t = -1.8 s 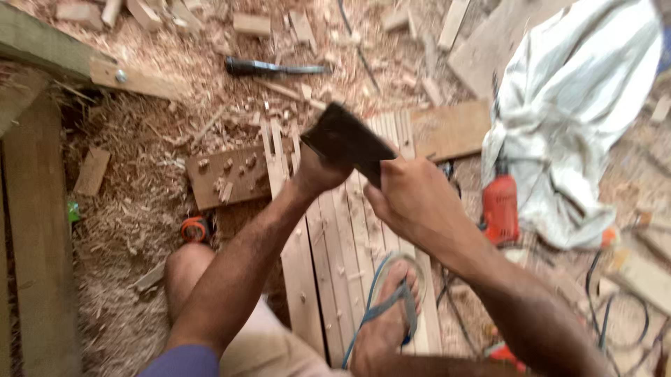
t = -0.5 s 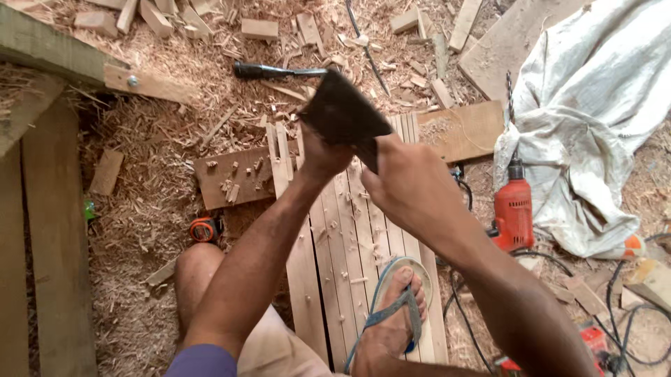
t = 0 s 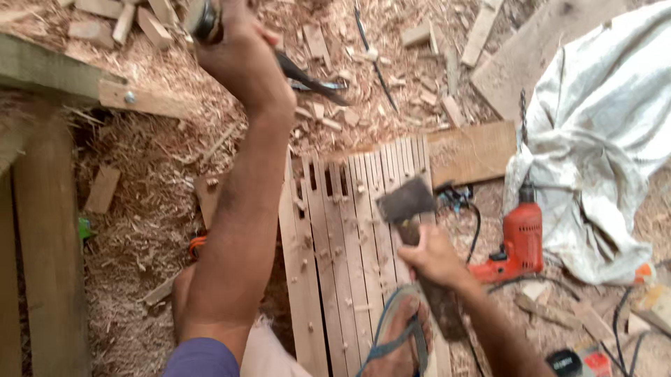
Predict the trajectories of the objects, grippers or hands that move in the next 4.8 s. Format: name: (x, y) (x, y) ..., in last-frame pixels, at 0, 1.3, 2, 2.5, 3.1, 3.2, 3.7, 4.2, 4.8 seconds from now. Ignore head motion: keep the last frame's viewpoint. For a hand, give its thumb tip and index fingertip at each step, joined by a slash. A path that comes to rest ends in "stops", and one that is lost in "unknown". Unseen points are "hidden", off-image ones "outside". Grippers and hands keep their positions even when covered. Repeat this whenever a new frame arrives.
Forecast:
hatchet with dark wooden handle: (419, 246) (412, 250) (414, 252) (416, 251) outside outside (357, 34) (429, 103) (469, 209)
chisel with black handle and frayed wooden end: (262, 50) (260, 61) (331, 88) (331, 89) (341, 86) (339, 86) (339, 107) (336, 161) (304, 129)
left hand: (242, 2)/(251, 21) (271, 55)/(264, 49) (348, 54)/(343, 81) (349, 53)/(345, 79) (355, 47)/(354, 60) (352, 50)/(352, 62) (356, 66)/(353, 79) (366, 124)/(362, 149) (322, 104)/(324, 116)
right hand: (401, 249)/(407, 253) (401, 264)/(405, 264) (403, 263)/(408, 266) (404, 262)/(409, 264) (408, 35)/(412, 30) (373, 13)/(365, 1) (368, 49)/(375, 42) (412, 126)/(409, 102) (447, 216)/(449, 210)

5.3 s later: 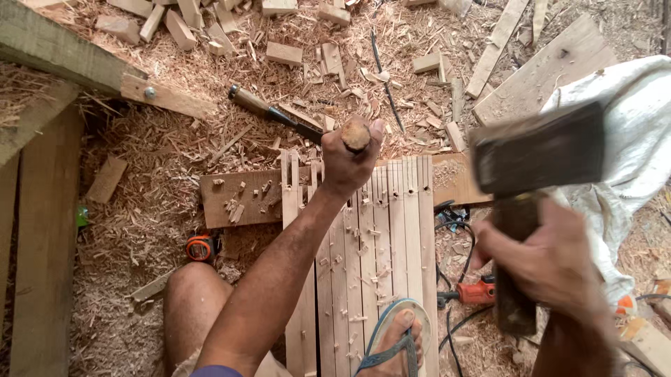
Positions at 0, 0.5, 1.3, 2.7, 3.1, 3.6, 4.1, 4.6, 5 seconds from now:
hatchet with dark wooden handle: (522, 215) (408, 148) (458, 66) (450, 63) (408, 93) (409, 110) (454, 223) (454, 238) (533, 156)
chisel with black handle and frayed wooden end: (354, 147) (349, 164) (350, 126) (347, 130) (351, 139) (352, 146) (288, 117) (321, 151) (357, 139)
left hand: (378, 124)/(375, 143) (381, 120)/(376, 107) (364, 75)/(366, 89) (358, 89)/(356, 91) (364, 104)/(364, 110) (364, 111)/(365, 118) (340, 101)/(340, 126) (341, 127)/(340, 145) (383, 115)/(380, 134)
right hand: (482, 224)/(492, 215) (413, 175)/(419, 153) (394, 24)/(406, 29) (422, 69)/(425, 53) (400, 108)/(400, 86) (395, 127)/(404, 123) (432, 231)/(438, 230) (431, 245)/(437, 240) (471, 184)/(488, 180)

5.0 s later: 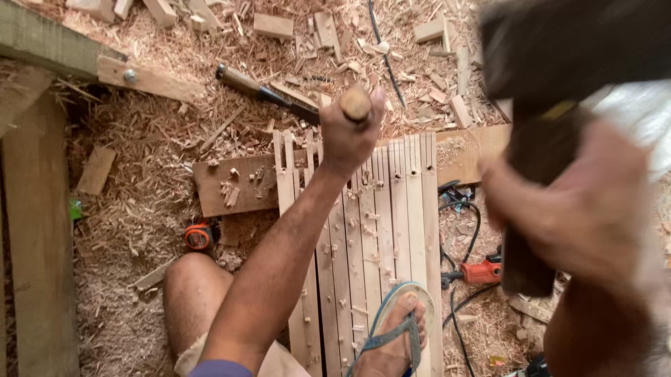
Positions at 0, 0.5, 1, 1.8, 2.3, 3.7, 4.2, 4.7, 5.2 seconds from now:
hatchet with dark wooden handle: (545, 136) (463, 84) (436, 66) (384, 68) (383, 72) (450, 86) (464, 172) (440, 255) (433, 250)
chisel with black handle and frayed wooden end: (353, 120) (345, 100) (344, 96) (351, 119) (350, 120) (344, 116) (345, 121) (315, 76) (310, 111)
left hand: (380, 92)/(377, 113) (364, 56)/(368, 68) (362, 61)/(363, 76) (373, 88)/(372, 92) (374, 89)/(372, 102) (365, 84)/(367, 90) (362, 88)/(362, 99) (349, 49)/(349, 67) (332, 92)/(336, 105)
right hand: (475, 168)/(494, 163) (430, 111)/(438, 90) (424, 102)/(437, 84) (396, 74)/(398, 68) (392, 91)/(395, 90) (384, 40)/(386, 43) (434, 179)/(440, 184) (421, 261)/(427, 255) (413, 248)/(420, 245)

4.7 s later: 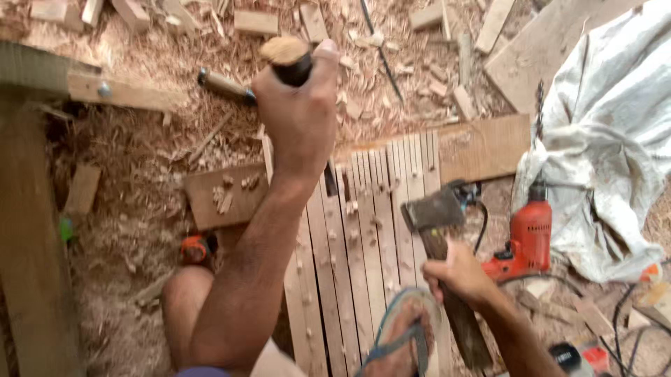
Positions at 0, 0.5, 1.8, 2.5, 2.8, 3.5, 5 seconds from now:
hatchet with dark wooden handle: (446, 262) (438, 256) (458, 234) (632, 196) (378, 169) (424, 253) (421, 254)
chisel with black handle and frayed wooden end: (302, 89) (299, 127) (355, 129) (359, 145) (358, 152) (356, 168) (298, 176)
left hand: (337, 58)/(338, 77) (321, 106)/(327, 119) (372, 104)/(371, 112) (393, 125)/(368, 146) (385, 139)/(379, 136) (375, 125)/(374, 128) (315, 153)/(316, 176)
right hand: (426, 269)/(432, 262) (418, 255)/(424, 251) (434, 241)/(444, 243) (474, 217)/(488, 222) (381, 198)/(397, 175) (404, 253)/(410, 253) (403, 252)/(411, 252)

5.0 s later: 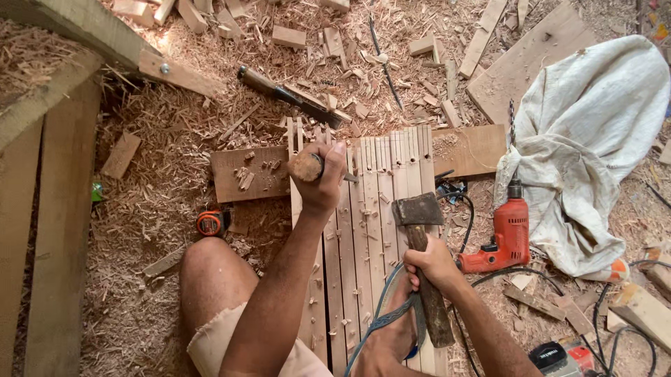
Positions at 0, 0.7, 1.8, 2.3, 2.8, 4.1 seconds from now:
hatchet with dark wooden handle: (423, 260) (385, 202) (482, 240) (480, 274) (443, 256) (429, 275)
chisel with black handle and frayed wooden end: (319, 170) hidden (370, 211) (369, 210) (365, 196) (306, 101)
left hand: (335, 151)/(334, 171) (381, 158)/(374, 164) (402, 224)/(379, 232) (398, 196)/(384, 205) (400, 167)/(384, 181) (322, 76)/(323, 94)
right hand: (406, 258)/(413, 258) (393, 223)/(406, 196) (455, 240)/(460, 229) (430, 252)/(438, 246) (425, 257)/(433, 249) (415, 279)/(423, 291)

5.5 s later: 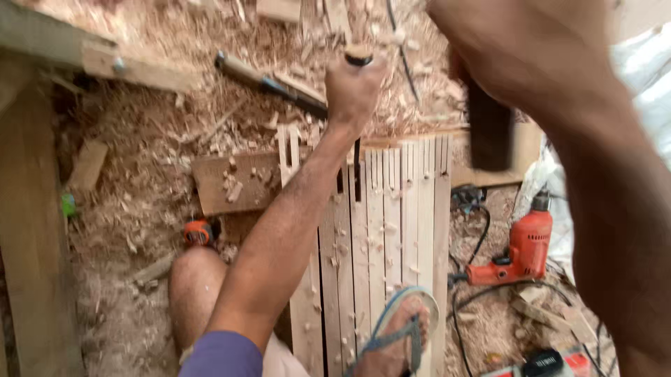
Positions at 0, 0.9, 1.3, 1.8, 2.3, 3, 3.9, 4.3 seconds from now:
hatchet with dark wooden handle: (488, 94) (458, 75) (415, 74) (395, 74) (479, 116) (475, 188) (481, 263) (612, 249)
chisel with black handle and frayed wooden end: (358, 110) (359, 105) (364, 114) (358, 116) (359, 105) (355, 119) (323, 157) (351, 144)
left hand: (380, 56)/(377, 72) (375, 61)/(371, 68) (379, 74)/(378, 86) (382, 84)/(383, 93) (379, 78)/(380, 88) (375, 88)/(376, 97) (351, 128)/(350, 140) (382, 122)/(382, 131)
right hand: (421, 31)/(429, 27) (436, 88)/(451, 84) (415, 103)/(422, 96) (415, 84)/(410, 70) (408, 54)/(415, 69) (450, 203)/(454, 196) (451, 266)/(459, 263) (526, 272)/(544, 246)

